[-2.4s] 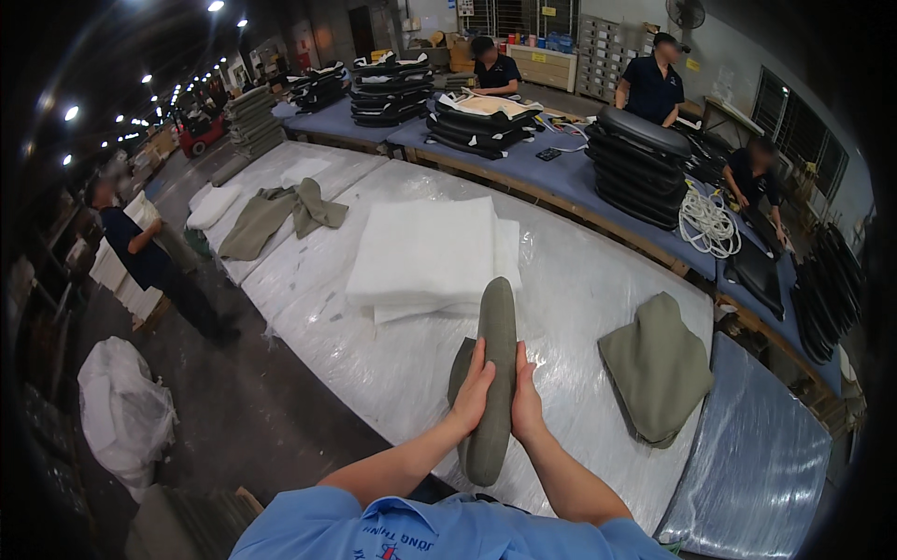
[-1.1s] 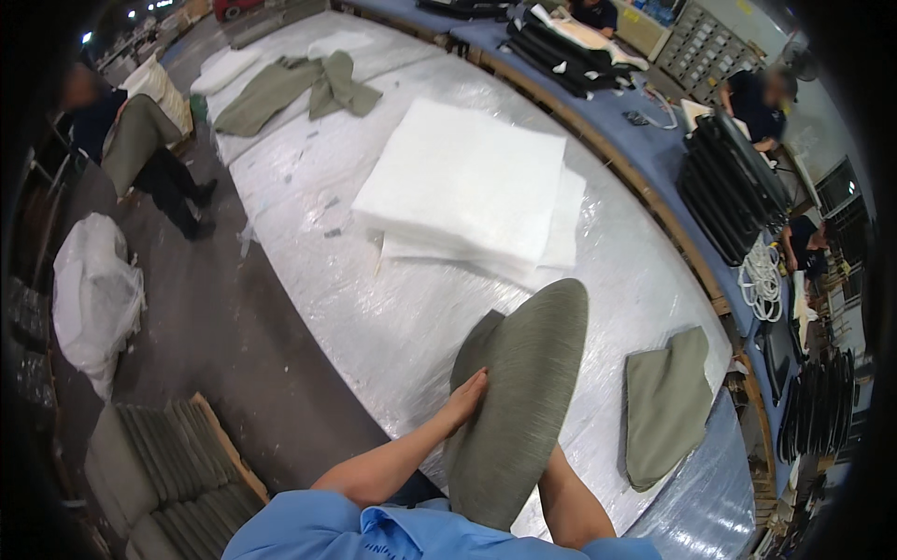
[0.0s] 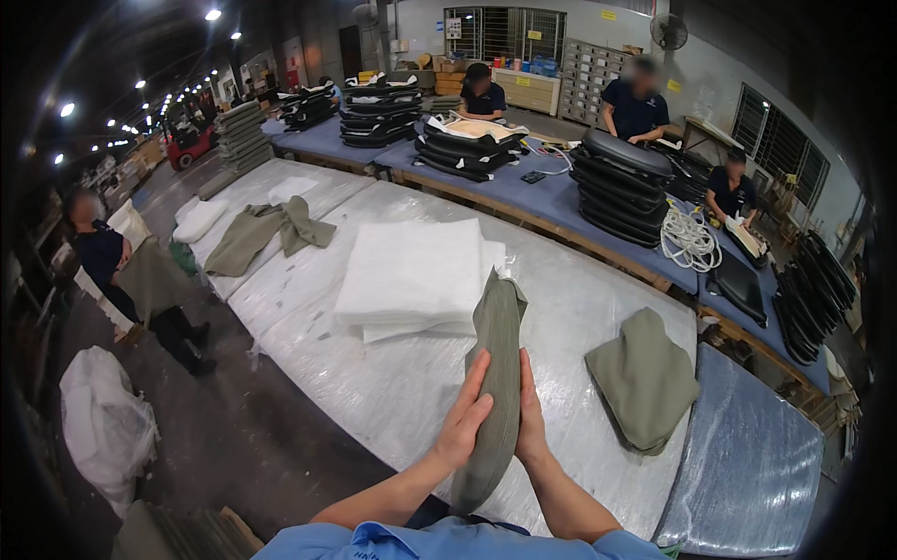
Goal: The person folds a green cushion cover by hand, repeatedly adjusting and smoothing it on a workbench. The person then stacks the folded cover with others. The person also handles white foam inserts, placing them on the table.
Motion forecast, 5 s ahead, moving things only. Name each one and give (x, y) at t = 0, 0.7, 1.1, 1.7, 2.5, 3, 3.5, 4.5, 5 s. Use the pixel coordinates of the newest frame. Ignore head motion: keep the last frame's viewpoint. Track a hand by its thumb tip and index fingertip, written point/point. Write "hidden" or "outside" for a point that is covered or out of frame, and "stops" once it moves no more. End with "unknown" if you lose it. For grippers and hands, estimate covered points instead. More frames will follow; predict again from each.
green fabric-covered cushion: (495, 392) (483, 412) (481, 409) (486, 408) (500, 408) (494, 408) (487, 408) (497, 422) (462, 419)
left hand: (488, 399)/(484, 355) (485, 323)/(479, 308) (480, 301)/(490, 304) (506, 290)/(511, 319) (495, 302)/(500, 304) (504, 270)/(492, 296) (507, 265)/(496, 296) (514, 315)/(513, 320) (402, 321)/(415, 324)
right hand: (530, 385)/(523, 352) (511, 329)/(524, 311) (515, 300)/(507, 308) (517, 282)/(521, 302) (528, 297)/(521, 299) (514, 305)/(500, 314) (509, 306)/(500, 312) (514, 282)/(513, 295) (571, 401)/(572, 421)

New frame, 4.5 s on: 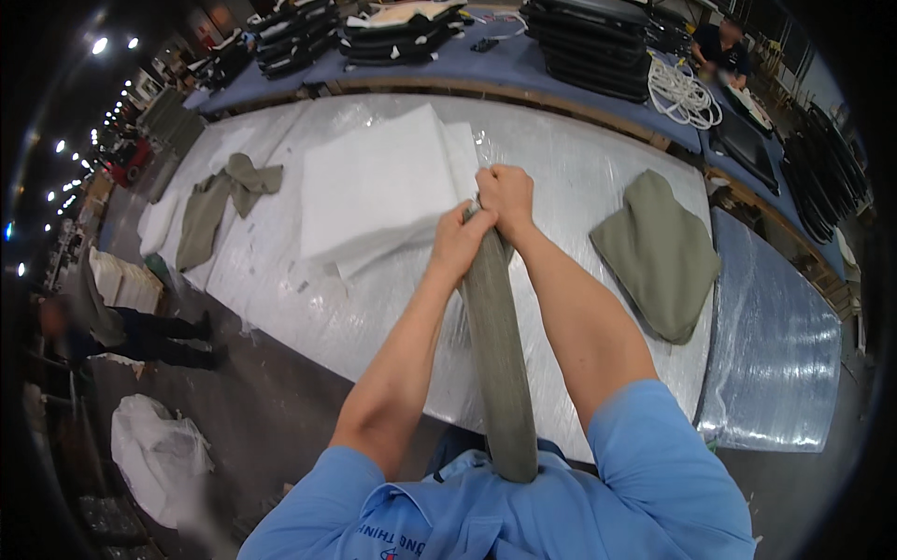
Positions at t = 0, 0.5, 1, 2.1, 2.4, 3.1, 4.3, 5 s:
green fabric-covered cushion: (500, 347) (462, 348) (465, 361) (456, 330) (457, 321) (458, 328) (468, 322) (465, 325)
left hand: (491, 214)/(492, 219) (362, 255)/(379, 252) (374, 383)/(387, 381) (434, 285)/(417, 258) (438, 244)/(422, 224) (432, 219)/(429, 211) (421, 204)/(426, 206) (405, 169)/(408, 202)
right hand: (482, 170)/(486, 185) (584, 294)/(589, 314) (565, 276)/(549, 270) (451, 365)/(475, 299) (445, 344)/(474, 276) (432, 279)/(461, 228) (468, 187)/(462, 192) (446, 197)/(435, 218)

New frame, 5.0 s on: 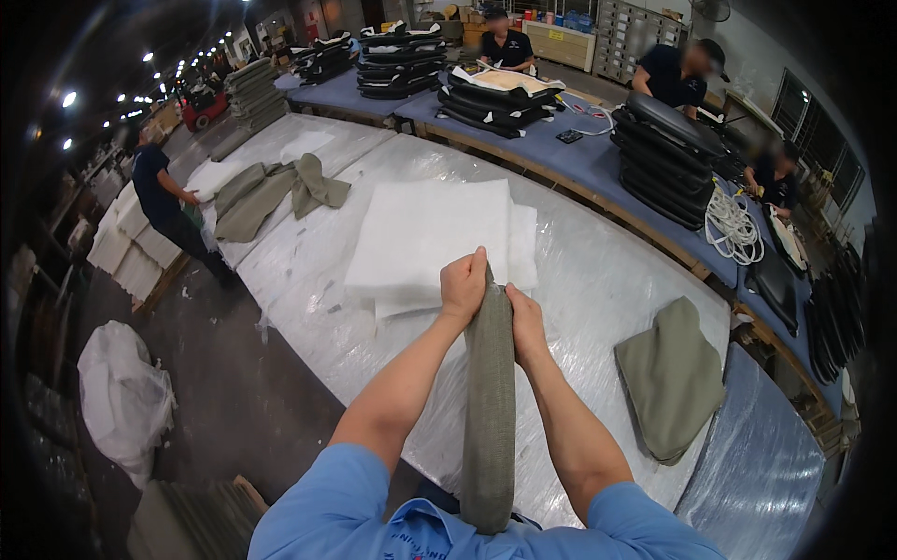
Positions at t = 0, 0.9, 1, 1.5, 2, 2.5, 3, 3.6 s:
left hand: (482, 246)/(474, 277) (493, 254)/(507, 275) (476, 259)/(487, 271) (495, 269)/(502, 284) (508, 273)/(515, 296) (480, 277)/(493, 285) (477, 279)/(479, 281) (484, 251)/(482, 268)
right hand: (510, 284)/(493, 299) (545, 262)/(528, 272) (514, 270)/(503, 284) (514, 249)/(516, 276) (522, 259)/(522, 270) (505, 253)/(505, 274) (505, 272)/(492, 278) (507, 274)/(494, 287)

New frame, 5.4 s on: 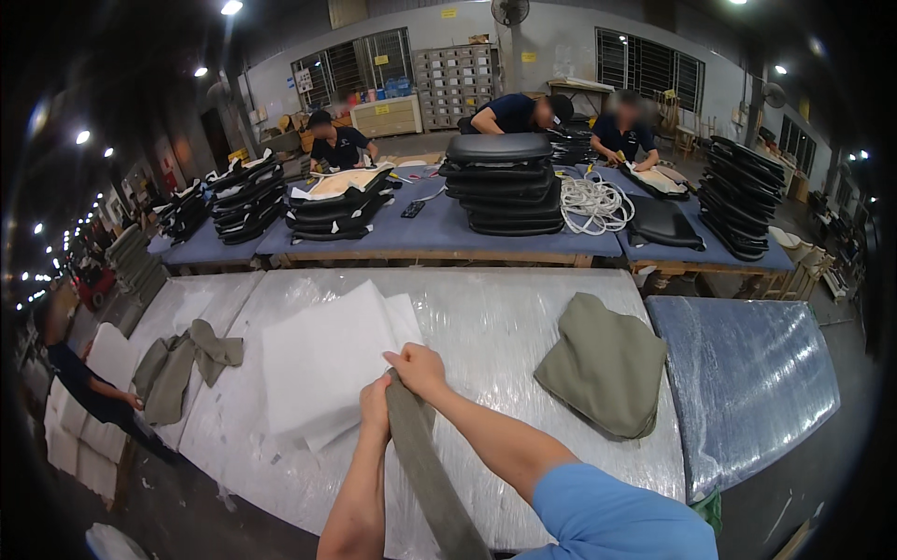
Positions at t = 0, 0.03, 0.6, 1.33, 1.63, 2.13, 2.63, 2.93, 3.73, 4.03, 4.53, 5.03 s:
green fabric-covered cushion: (426, 469) (422, 470) (389, 452) (445, 514) (457, 538) (482, 541) (493, 540) (498, 536) (497, 537) (495, 536) (498, 545) (491, 545)
left hand: (379, 372)/(392, 384) (376, 373)/(388, 384) (273, 420)/(285, 412) (360, 491)/(372, 490) (423, 521)/(434, 504) (110, 345)/(89, 346) (423, 539)/(436, 530) (426, 539)/(435, 530) (443, 518)/(406, 513) (444, 508)/(407, 493) (473, 495)/(468, 485) (487, 494)/(480, 488)
right hand: (392, 355)/(400, 360) (396, 353)/(404, 357) (475, 489)/(476, 446) (536, 533)/(523, 507) (526, 552)/(522, 527) outside/(555, 538) (574, 542)/(588, 530) (568, 545)/(585, 533) (541, 519)/(582, 513) (545, 506)/(585, 495) (538, 501)/(542, 488) (513, 499)/(516, 483)

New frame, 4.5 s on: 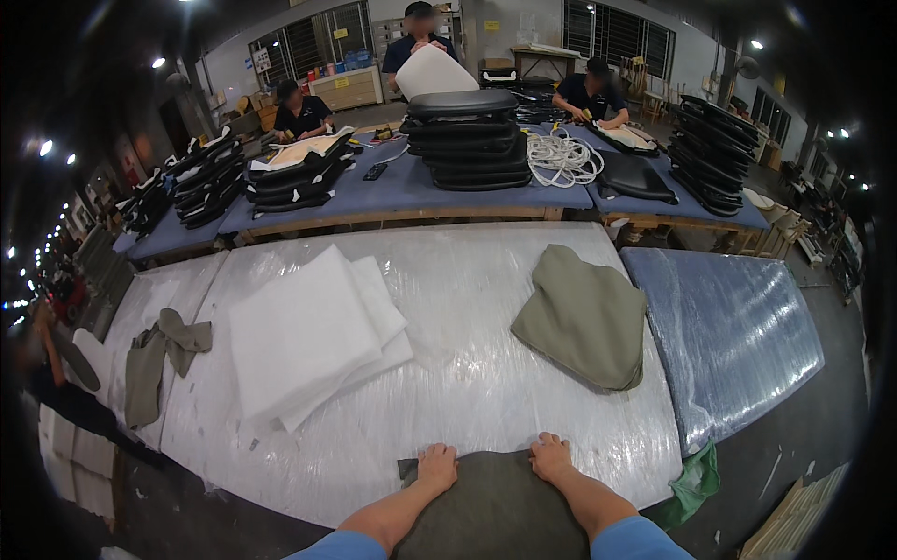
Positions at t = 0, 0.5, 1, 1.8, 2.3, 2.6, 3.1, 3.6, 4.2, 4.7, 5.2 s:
green fabric-covered cushion: (493, 512) (487, 513) (487, 499) (482, 493) (488, 502) (495, 502) (493, 509) (489, 506) (489, 497) (478, 491) (431, 487)
left hand: (461, 461)/(454, 451) (476, 459)/(467, 452) (472, 445)/(466, 441) (472, 450)/(470, 446) (473, 451)/(473, 444) (477, 448)/(475, 443) (475, 447)/(468, 450) (460, 449)/(448, 454) (462, 447)/(451, 451) (445, 465)/(438, 443) (369, 504)/(379, 490)
right hand: (529, 462)/(532, 448) (503, 462)/(504, 445) (501, 447)/(506, 444) (504, 450)/(509, 450) (507, 449)/(514, 449) (509, 448)/(514, 448) (530, 458)/(531, 455) (529, 456)/(529, 454) (529, 455)/(531, 451) (529, 450)/(536, 443) (530, 461)/(545, 448)

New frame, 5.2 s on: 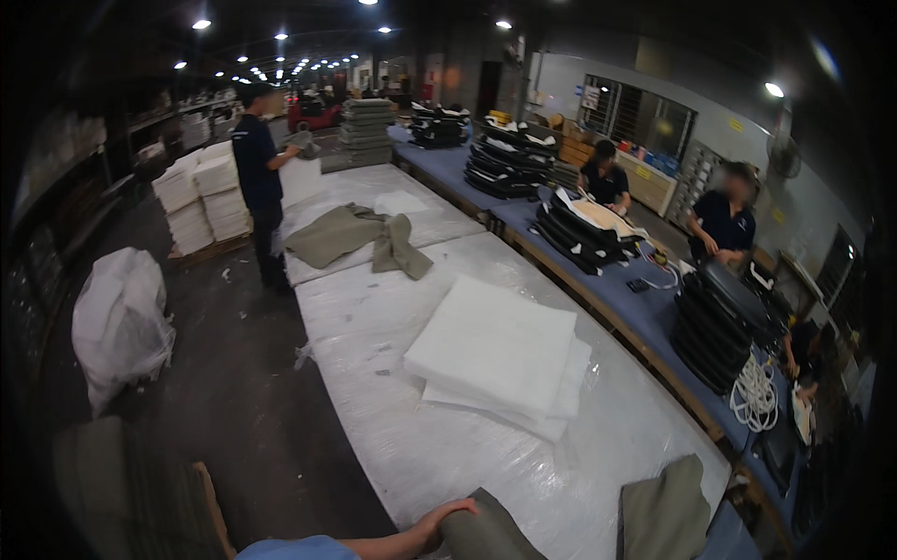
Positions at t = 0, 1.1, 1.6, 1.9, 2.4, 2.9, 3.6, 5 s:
green fabric-covered cushion: (488, 535) (568, 548) (594, 536) (595, 543) (599, 556) (591, 553) (567, 559) (577, 550)
left hand: (463, 510)/(478, 509) (635, 524)/(652, 480) (607, 559)/(633, 490) outside/(631, 500) outside outside outside (619, 506)/(628, 478)
right hand: outside (663, 524)/(664, 478) (641, 532)/(643, 489) (634, 538)/(642, 498) (623, 543)/(625, 516) (650, 478)/(640, 471) (644, 467)/(630, 466) (633, 539)/(639, 511)

